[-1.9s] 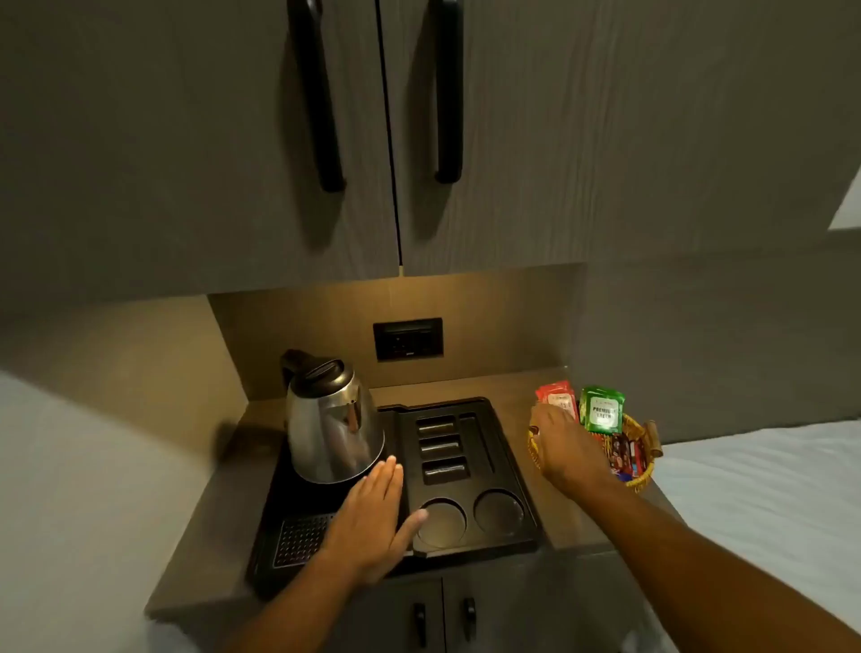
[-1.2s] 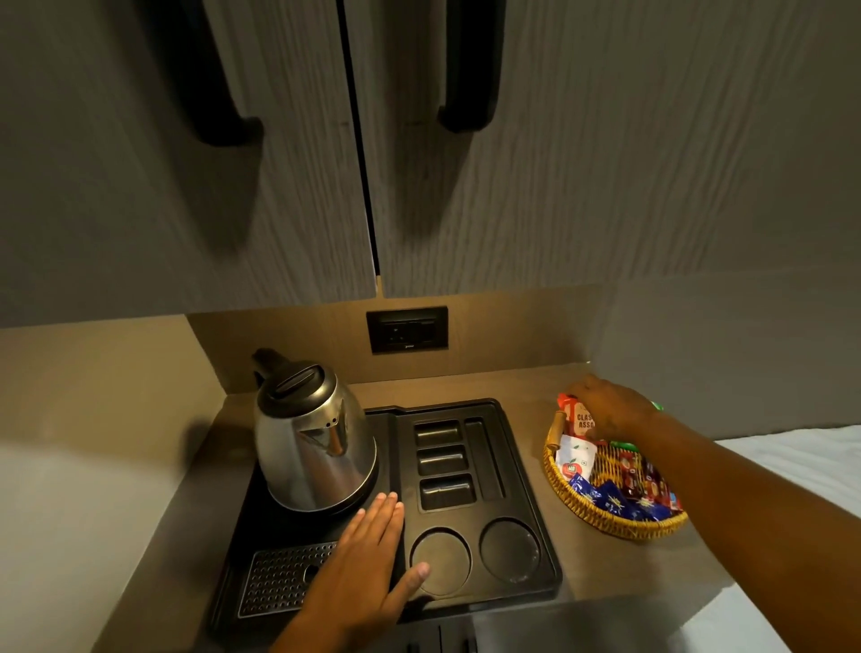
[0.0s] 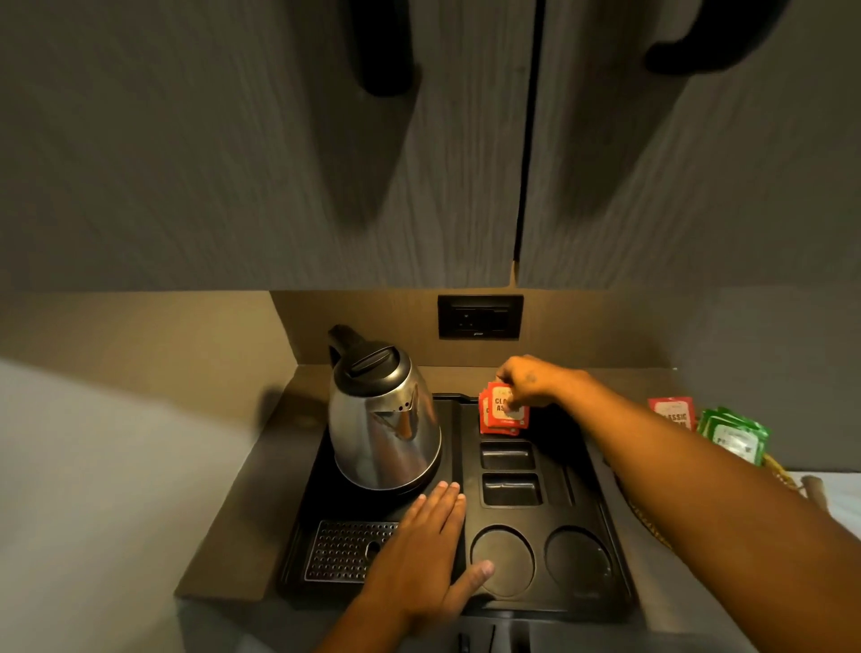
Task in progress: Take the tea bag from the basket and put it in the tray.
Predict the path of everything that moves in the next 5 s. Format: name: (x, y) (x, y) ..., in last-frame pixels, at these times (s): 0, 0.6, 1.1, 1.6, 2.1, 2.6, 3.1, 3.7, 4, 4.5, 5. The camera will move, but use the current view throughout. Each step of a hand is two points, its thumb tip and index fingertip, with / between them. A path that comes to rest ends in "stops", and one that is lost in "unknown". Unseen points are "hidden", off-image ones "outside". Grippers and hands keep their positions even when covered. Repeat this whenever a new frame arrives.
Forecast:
green Premium Green tea bags: (735, 439) (735, 439) (725, 448) (705, 406) (506, 438) stops
white sachet with red picture: (661, 474) (661, 474) (661, 474) (661, 474) (661, 474) (661, 474) (680, 455) (518, 482) stops
right hand: (507, 408)/(500, 393) (665, 397)/(663, 368) (736, 453)/(760, 442) (711, 403)/(717, 396) (517, 439)/(511, 413) (655, 461)/(658, 432) (677, 449)/(685, 451) (517, 459)/(524, 459) (530, 427)/(524, 417) (526, 409)/(518, 410) (714, 506)/(737, 501)

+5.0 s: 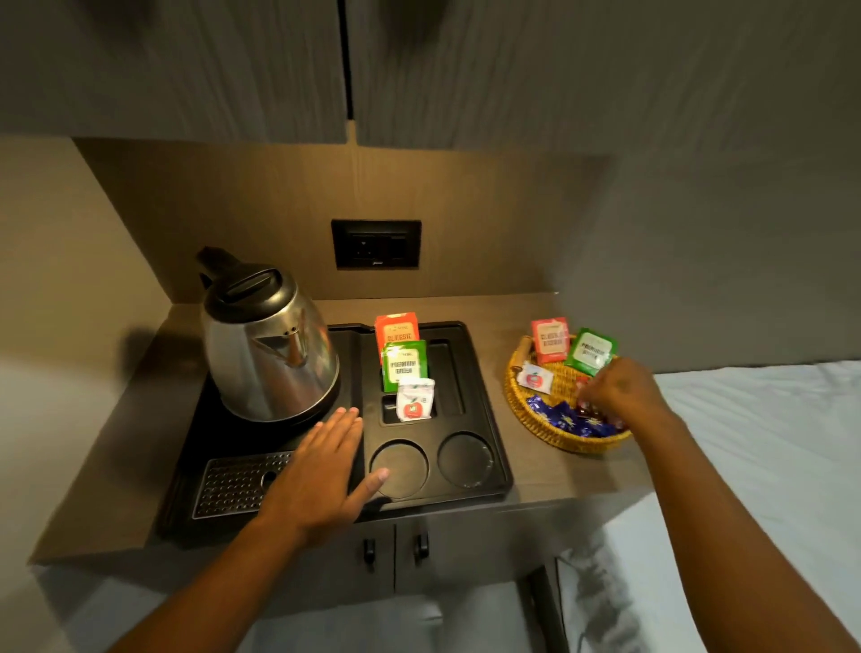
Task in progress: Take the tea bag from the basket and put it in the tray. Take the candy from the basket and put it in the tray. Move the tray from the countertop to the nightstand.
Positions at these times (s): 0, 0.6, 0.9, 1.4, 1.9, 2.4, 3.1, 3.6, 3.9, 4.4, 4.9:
red Classic Assam tea bags: (397, 331) (397, 331) (397, 331) (397, 331) (397, 331) (397, 331) (397, 331) (397, 331) (397, 331) (400, 321) (642, 369)
green Premium Green tea bags: (404, 364) (404, 364) (404, 364) (404, 364) (404, 364) (404, 364) (404, 364) (404, 364) (404, 364) (407, 356) (642, 417)
white sachet with red picture: (414, 400) (414, 400) (414, 400) (414, 400) (414, 400) (414, 400) (414, 400) (414, 400) (414, 400) (416, 392) (648, 471)
blue candy packets: (560, 416) (545, 411) (541, 408) (440, 359) (439, 348) (439, 348) (439, 348) (439, 348) (439, 348) (449, 339) (700, 409)
red candy packets: (583, 395) (583, 395) (583, 395) (583, 395) (583, 395) (594, 404) (445, 376) (446, 381) (446, 381) (451, 373) (694, 452)
black tray: (351, 424) (351, 424) (351, 424) (351, 424) (351, 424) (351, 424) (351, 424) (351, 424) (350, 423) (348, 416) (563, 487)
steel electric kettle: (269, 345) (269, 345) (269, 345) (269, 345) (269, 345) (269, 345) (269, 345) (269, 345) (269, 345) (261, 327) (495, 339)
left hand: (383, 469)/(361, 412) (381, 468)/(358, 414) (381, 468)/(357, 413) (381, 468)/(357, 412) (382, 469)/(360, 413) (381, 467)/(359, 412) (381, 467)/(358, 411) (308, 458)/(311, 433) (207, 422)/(189, 436) (193, 391)/(188, 405) (397, 386)/(384, 420)
right hand: (570, 400)/(587, 394) (539, 418)/(539, 407) (543, 420)/(541, 409) (438, 346)/(441, 344) (575, 377)/(592, 374) (581, 381)/(595, 380) (437, 379)/(452, 373) (463, 392)/(475, 396) (459, 394)/(472, 400) (483, 364)/(489, 379) (730, 477)/(732, 482)

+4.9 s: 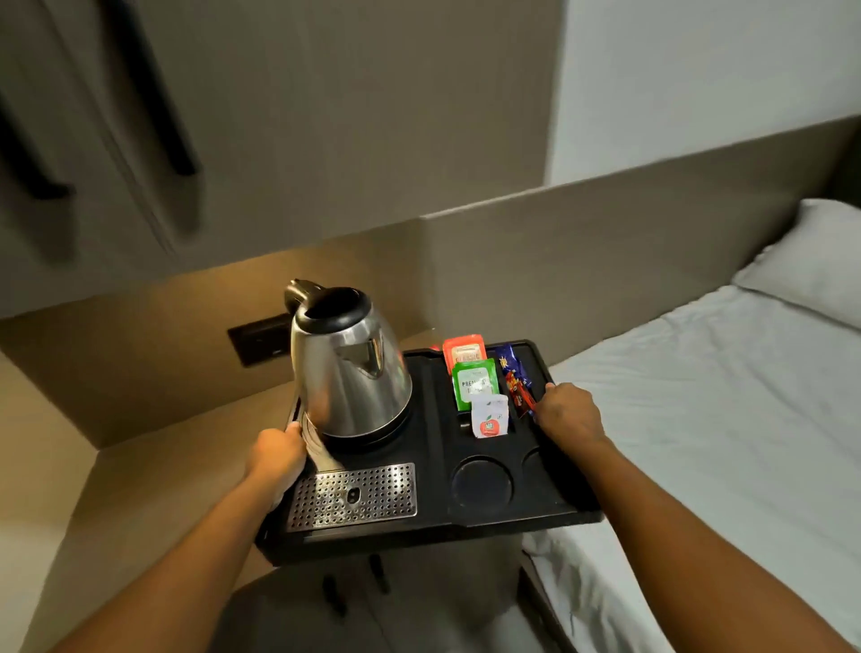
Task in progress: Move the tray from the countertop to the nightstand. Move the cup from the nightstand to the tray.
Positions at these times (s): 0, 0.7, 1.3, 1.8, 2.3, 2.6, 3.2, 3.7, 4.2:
red Classic Assam tea bags: (464, 351) outside outside outside outside outside stops
green Premium Green tea bags: (475, 382) outside outside outside outside outside stops
white sachet with red picture: (490, 416) outside outside outside outside outside stops
blue candy packets: (511, 364) outside outside outside outside outside stops
red candy packets: (519, 393) outside outside outside outside outside stops
black tray: (429, 447) outside outside outside outside outside outside stops
steel electric kettle: (348, 364) outside outside outside outside outside stops
left hand: (292, 424)/(292, 456) outside outside outside outside outside outside outside outside
right hand: (539, 398)/(547, 402) outside outside outside outside outside outside outside outside

